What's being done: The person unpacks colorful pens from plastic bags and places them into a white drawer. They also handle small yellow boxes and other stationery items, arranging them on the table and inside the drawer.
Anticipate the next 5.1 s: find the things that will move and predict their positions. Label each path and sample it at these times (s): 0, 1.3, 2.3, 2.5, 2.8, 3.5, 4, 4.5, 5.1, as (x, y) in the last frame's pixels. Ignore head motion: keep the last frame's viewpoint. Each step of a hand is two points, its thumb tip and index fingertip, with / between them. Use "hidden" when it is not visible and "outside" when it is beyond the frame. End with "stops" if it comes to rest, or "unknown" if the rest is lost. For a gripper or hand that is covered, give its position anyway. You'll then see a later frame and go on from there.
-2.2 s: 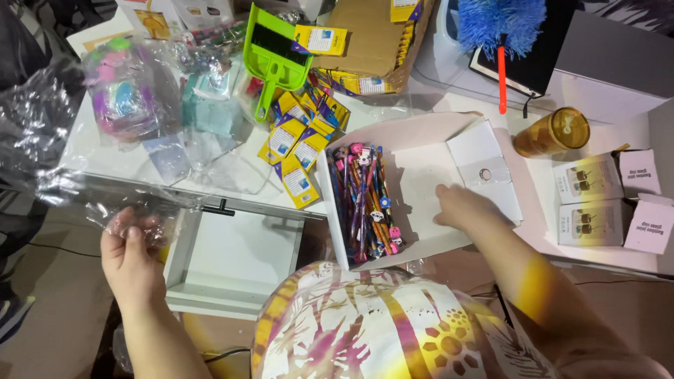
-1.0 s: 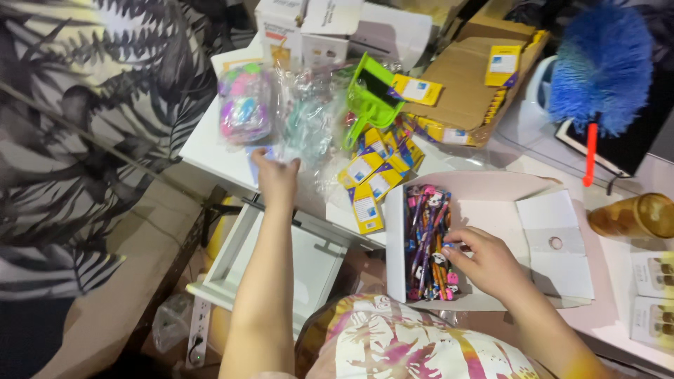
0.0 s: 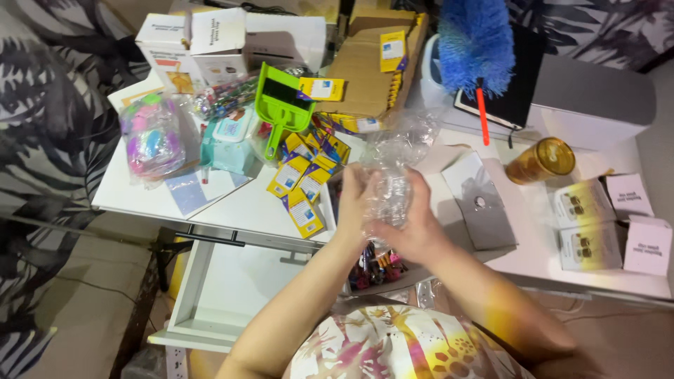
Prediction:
empty clear plastic bag: (392, 179) (422, 122) stops
open white cardboard box: (432, 216) (432, 216) (432, 216) (432, 216) (432, 216) (413, 223) (415, 215) stops
stack of yellow crayon boxes: (302, 205) (284, 203) (331, 181) (329, 185) (344, 195) (437, 185) (435, 177) hidden hidden
stack of yellow crayon boxes: (290, 177) (290, 177) (290, 177) (290, 177) (290, 177) (290, 177) (310, 169) (273, 198) (280, 186)
left hand: (379, 177)/(368, 175) (282, 214)/(282, 194) (310, 184)/(317, 182) (330, 188)/(337, 190) (342, 188)/(344, 185) (331, 202)/(322, 195) (318, 197)/(302, 180) (296, 207)/(287, 192) (285, 187)/(299, 183)
right hand: (368, 232)/(405, 177) (391, 159)/(387, 150) (349, 192)/(346, 183) (349, 199)/(345, 185) (353, 207)/(358, 173) (425, 220)/(429, 203) (436, 211)/(432, 200) (327, 157)/(327, 144) (337, 170)/(315, 157)

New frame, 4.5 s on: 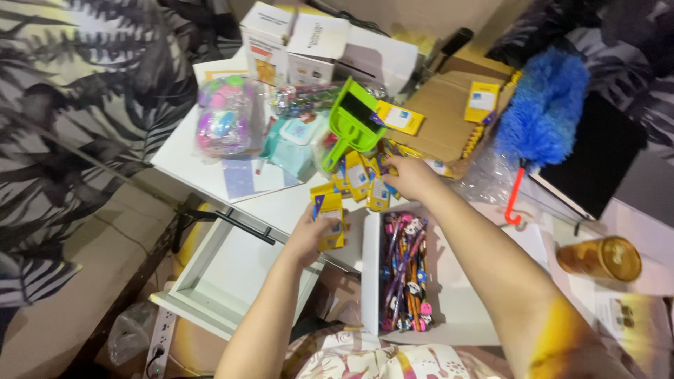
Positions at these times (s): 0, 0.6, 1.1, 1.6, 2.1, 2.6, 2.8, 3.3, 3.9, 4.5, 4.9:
stack of yellow crayon boxes: (329, 214) (346, 208) (393, 219) (401, 214) (443, 237) (498, 245) (488, 239) stops
left hand: (345, 228)/(339, 208) (343, 207)/(355, 206) (381, 208)/(387, 206) (389, 205)/(393, 207) (426, 233)/(419, 238) (473, 286)/(465, 254) (430, 298)/(440, 273) (391, 328)/(400, 306) (366, 319)/(384, 298) (368, 282)/(381, 263) (369, 196)/(329, 179)
right hand: (386, 186)/(389, 172) (402, 209)/(383, 188) (420, 223)/(419, 199) (389, 238)/(410, 207) (456, 248)/(453, 231) (489, 266)/(505, 250) (487, 255)/(501, 243) (483, 263)/(502, 255) (481, 280)/(472, 274) (459, 286)/(460, 265) (406, 217)/(403, 207)

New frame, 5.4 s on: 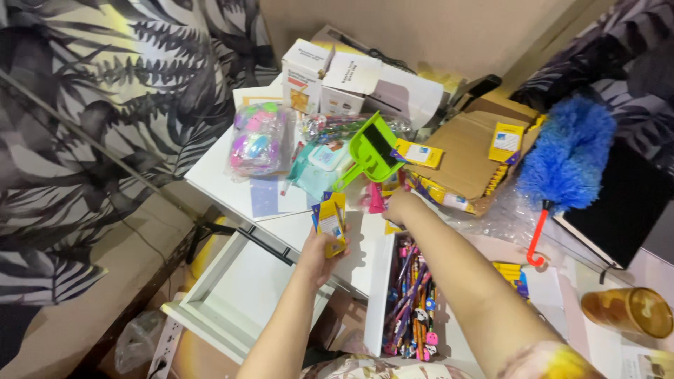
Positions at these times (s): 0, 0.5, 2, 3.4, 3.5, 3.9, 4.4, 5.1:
stack of yellow crayon boxes: (331, 221) (359, 205) (302, 232) (313, 237) (327, 226) (363, 220) (340, 204) (381, 234)
single yellow crayon box: hidden hidden hidden (380, 157) (353, 187) (319, 220) (340, 211) (412, 261)
green dustpan with brush: (374, 151) (374, 151) (375, 147) (278, 114) stops
pink paper towel pack: (377, 197) (377, 197) (377, 197) (368, 175) (373, 170) stops
left hand: (337, 245)/(335, 225) (364, 217)/(349, 195) (317, 254)/(291, 227) (331, 263)/(294, 227) (351, 254)/(309, 214) (378, 248)/(350, 209) (323, 237)/(333, 199) (399, 272)/(384, 230)
right hand: (380, 220)/(402, 195) (364, 210)/(374, 191) (343, 192)/(345, 172) (386, 182)/(394, 161) (395, 192)/(392, 178) (400, 232)/(401, 221) (424, 258)/(421, 248) (410, 266)/(412, 255)

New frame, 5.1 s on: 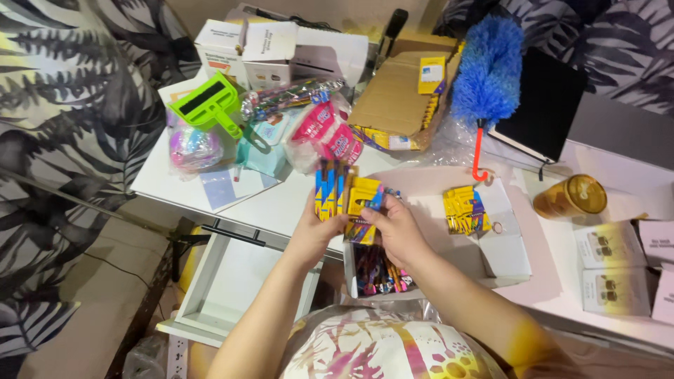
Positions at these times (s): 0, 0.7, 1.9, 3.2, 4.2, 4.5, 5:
open white cardboard box: (434, 232) (434, 232) (384, 225) stops
stack of yellow crayon boxes: (467, 220) (467, 220) (434, 230) (434, 212) stops
stack of yellow crayon boxes: (461, 201) (461, 201) (433, 211) (436, 204) stops
stack of yellow crayon boxes: (332, 193) (454, 216) (407, 219) (408, 206) stops
green dustpan with brush: (209, 104) (209, 104) (209, 104) (209, 104) (201, 110) (187, 115) (185, 118)
left hand: (353, 221)/(334, 188) (395, 271)/(377, 221) (386, 251)/(381, 215) (403, 229)/(398, 217) (223, 154)/(216, 139) (217, 158)/(204, 141) (273, 119)/(247, 92)
right hand: (364, 214)/(365, 205) (439, 225)/(442, 214) (439, 212)/(447, 200) (426, 239)/(415, 221) (403, 247)/(400, 217) stops

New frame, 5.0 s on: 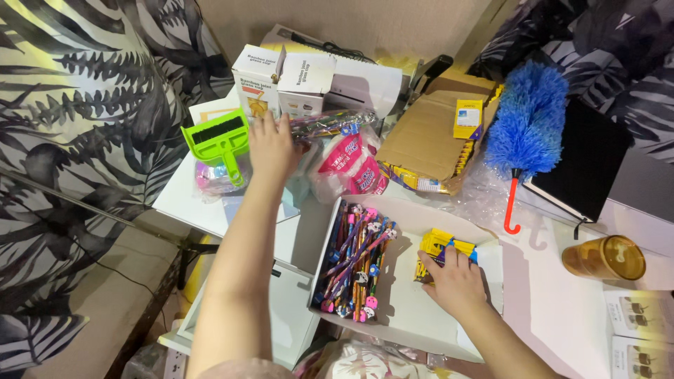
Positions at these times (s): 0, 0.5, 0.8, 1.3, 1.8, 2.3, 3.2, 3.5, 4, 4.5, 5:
stack of yellow crayon boxes: (458, 261) (469, 275) stops
stack of yellow crayon boxes: (433, 254) (436, 262) (466, 303) stops
clear bag of colorful pencils: (326, 126) (348, 141) (394, 208) (402, 250) (386, 231) (341, 233) (351, 251) (374, 261) (371, 246) (367, 245) (384, 259)
left hand: (305, 149)/(283, 119) (319, 177)/(306, 158) (346, 242)/(339, 224) (422, 270)/(410, 235) (366, 213)/(377, 209) (299, 229)/(327, 214) (314, 235)/(347, 226) (373, 246)/(370, 232) (370, 243)/(361, 219) (365, 246)/(356, 216) (395, 262)/(378, 224)
right hand: (425, 292)/(424, 257) (429, 278)/(433, 252) (435, 225)/(476, 179) (432, 229)/(444, 210) (413, 286)/(406, 259) (391, 308)/(390, 300) (417, 299)/(411, 293) (397, 336)/(402, 336) (404, 299)/(420, 263) (426, 251)/(435, 248) (415, 242)/(423, 244)

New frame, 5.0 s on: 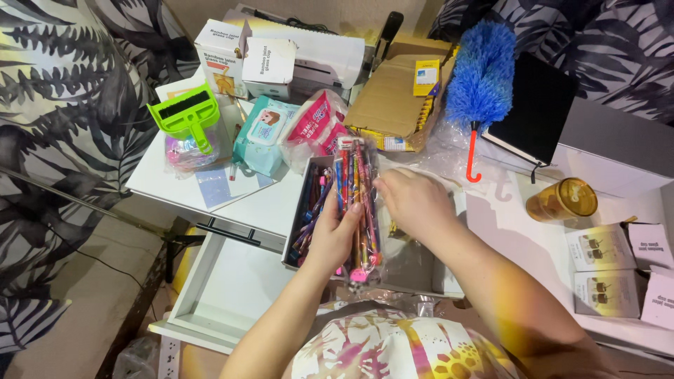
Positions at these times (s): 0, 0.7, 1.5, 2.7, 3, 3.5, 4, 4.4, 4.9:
clear bag of colorful pencils: (356, 211) (365, 219) (335, 213) (257, 245) (230, 256) (213, 263) (215, 262) (217, 259) (229, 255)
blue flower pencil topper: hidden (382, 165) hidden (329, 189) (327, 200) (337, 192) (331, 198) (317, 209) (317, 209)
left hand: (362, 204)/(345, 174) (362, 214)/(365, 199) (335, 228)/(335, 192) (237, 253)/(276, 212) (213, 266)/(239, 221) (194, 274)/(217, 228) (196, 274)/(219, 228) (198, 272)/(222, 225) (209, 266)/(236, 222)
right hand: (381, 187)/(389, 190) (427, 163)/(438, 164) (360, 197)/(362, 166) (327, 206)/(322, 187) (334, 213)/(322, 196) (357, 213)/(334, 202) (333, 207)/(327, 209) (357, 207)/(333, 184) (341, 193)/(334, 192)

